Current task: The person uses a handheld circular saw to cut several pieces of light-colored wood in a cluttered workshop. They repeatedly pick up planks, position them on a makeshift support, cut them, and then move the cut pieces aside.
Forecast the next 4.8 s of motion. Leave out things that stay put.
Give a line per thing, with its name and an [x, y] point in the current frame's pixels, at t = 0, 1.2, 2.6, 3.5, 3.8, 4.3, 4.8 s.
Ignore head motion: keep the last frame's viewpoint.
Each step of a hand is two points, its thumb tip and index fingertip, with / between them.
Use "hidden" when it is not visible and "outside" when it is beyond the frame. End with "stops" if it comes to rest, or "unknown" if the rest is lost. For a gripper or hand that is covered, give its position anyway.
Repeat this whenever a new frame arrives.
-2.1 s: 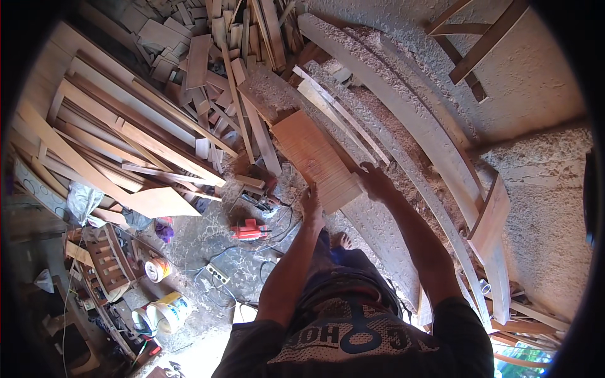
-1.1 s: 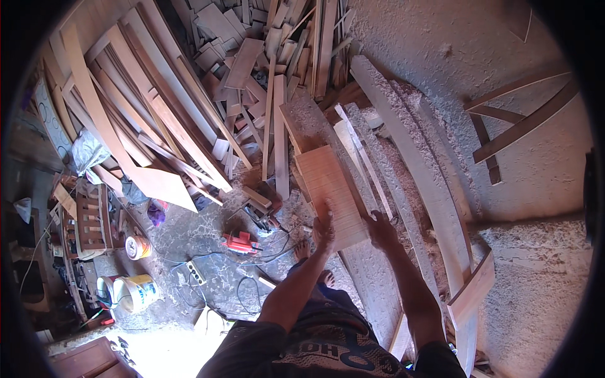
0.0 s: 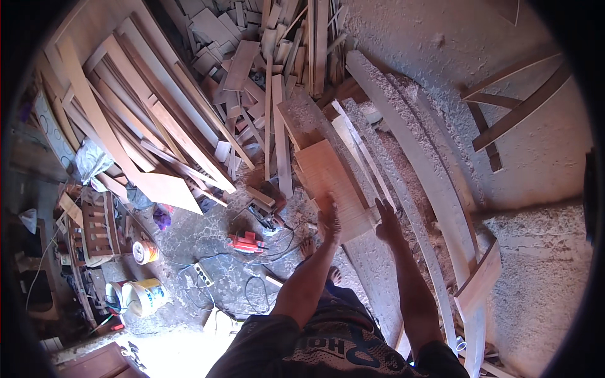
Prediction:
handheld circular saw: [266, 216] [266, 216] [265, 218] [251, 206] [224, 228] [223, 267] [305, 287]
left hand: [334, 203]/[329, 209] [305, 302]/[299, 299] [286, 300]/[286, 300] [282, 295]/[282, 295] [284, 291]/[282, 290] [287, 306]/[285, 302] [255, 263]/[259, 260]
right hand: [381, 224]/[377, 199] [302, 248]/[298, 244] [294, 240]/[293, 237] [258, 219]/[252, 214] [251, 239]/[241, 227] [239, 298]/[231, 269] [318, 319]/[322, 284]

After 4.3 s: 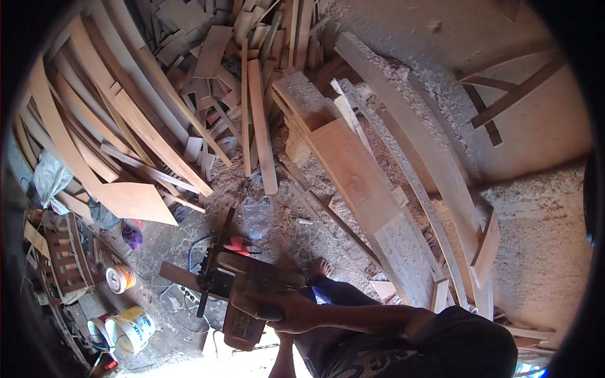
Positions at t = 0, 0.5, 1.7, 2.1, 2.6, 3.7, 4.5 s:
handheld circular saw: [248, 293] [407, 287] [396, 275] [397, 273] [401, 263] [402, 246] [397, 246]
left hand: [299, 313]/[294, 309] [274, 275]/[277, 270] [345, 259]/[327, 264] [347, 261]/[334, 258] [355, 248]/[335, 256] [374, 232]/[349, 230] [367, 232]/[348, 230]
right hand: [269, 324]/[250, 290] [389, 321]/[391, 281] [399, 315]/[403, 279] [402, 306]/[406, 270] [407, 291]/[410, 258] [411, 271]/[411, 249] [412, 273]/[411, 254]

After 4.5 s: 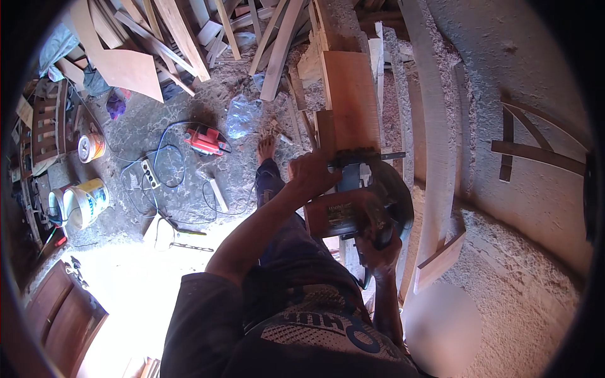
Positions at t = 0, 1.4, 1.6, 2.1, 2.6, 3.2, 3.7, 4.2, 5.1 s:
left hand: [338, 175]/[321, 163] [333, 171]/[333, 156] [331, 169]/[333, 158] [334, 167]/[333, 163] [329, 167]/[332, 163] [339, 170]/[334, 154] [336, 168]/[344, 162] [350, 166]/[338, 158] [316, 133]/[340, 116]
right hand: [361, 238]/[369, 220] [360, 237]/[369, 225] [359, 237]/[369, 225] [365, 239]/[374, 220] [364, 237]/[374, 225] [359, 238]/[368, 226] [356, 234]/[369, 216] [356, 237]/[368, 217] [349, 231]/[367, 212]

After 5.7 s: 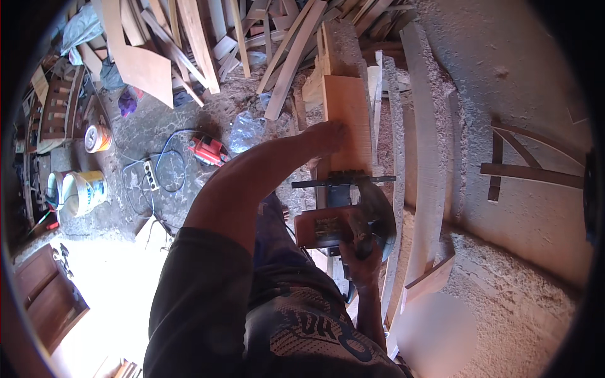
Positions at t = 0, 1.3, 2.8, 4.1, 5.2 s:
reddish wooden board: [348, 128] [348, 124] [345, 112] [378, 137] [378, 137]
handheld circular saw: [346, 219] [348, 209] [344, 176] [342, 131] [334, 91]
left hand: [321, 152]/[331, 140] [321, 150]/[340, 137] [319, 117]/[333, 111] [298, 124]/[301, 136] [291, 82]/[296, 94]
right hand: [341, 246]/[350, 242] [345, 241]/[354, 230] [338, 203]/[346, 193] [335, 150]/[343, 142] [332, 103]/[337, 98]

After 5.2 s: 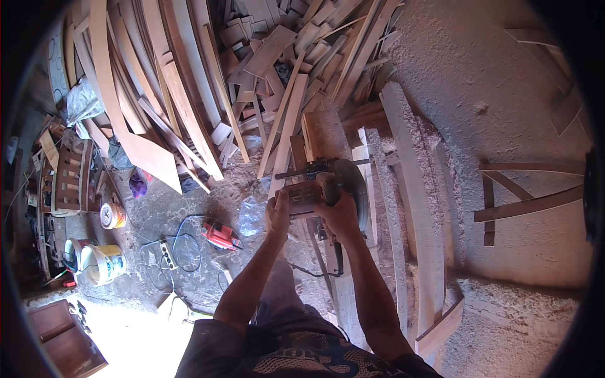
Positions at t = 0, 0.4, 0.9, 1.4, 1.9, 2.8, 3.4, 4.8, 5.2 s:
handheld circular saw: [321, 192] [321, 180] [317, 170] [350, 210] [391, 329] [377, 353] outside outside outside
narrow sawn wooden strip: hidden hidden hidden hidden [359, 223] [361, 213] [397, 265] [358, 359] [358, 359]
left hand: [281, 189]/[289, 195] [279, 178]/[289, 186] [276, 168]/[286, 175] [307, 221]/[302, 208] [315, 224]/[313, 222] [373, 221]/[367, 210] [403, 273]/[401, 268] [401, 341]/[397, 342] [419, 309]/[414, 308]
right hand: [319, 208]/[324, 199] [317, 194]/[322, 185] [314, 183]/[319, 175] [346, 250]/[355, 236] [377, 353]/[386, 342] [360, 370]/[378, 362] outside outside outside

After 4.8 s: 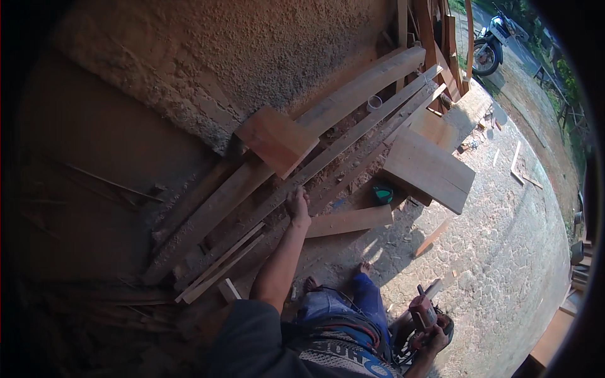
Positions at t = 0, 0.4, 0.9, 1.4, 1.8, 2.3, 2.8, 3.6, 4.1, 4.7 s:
reddish wooden board: [197, 321] [197, 321] [226, 323] [226, 324] [280, 230] [349, 227] [330, 232] [330, 232] [330, 232] hidden
handheld circular saw: [423, 323] [430, 315] [422, 306] [416, 302] [415, 306] [420, 311] [417, 321] [409, 328] [444, 287] [301, 250]
wide cracked wooden board: [429, 170] [429, 170] [429, 170] [429, 170] [429, 170] [429, 170] [427, 170] [420, 168] [335, 139] [220, 300]
left hand: [299, 188]/[303, 191] [262, 185]/[267, 188] [213, 313]/[213, 333] [222, 310]/[212, 315] [278, 260]/[255, 234] [341, 231]/[344, 204] [435, 175]/[438, 152] [450, 167]/[452, 156] [289, 119]/[294, 119] [203, 327]/[207, 317]
right hand: [437, 324]/[432, 328] [442, 315]/[444, 312] [438, 303]/[433, 301] [422, 306]/[426, 300] [424, 305]/[425, 302] [426, 314]/[424, 315] [421, 327]/[419, 328] [412, 334]/[411, 333] [444, 297]/[453, 287] [312, 273]/[314, 246]

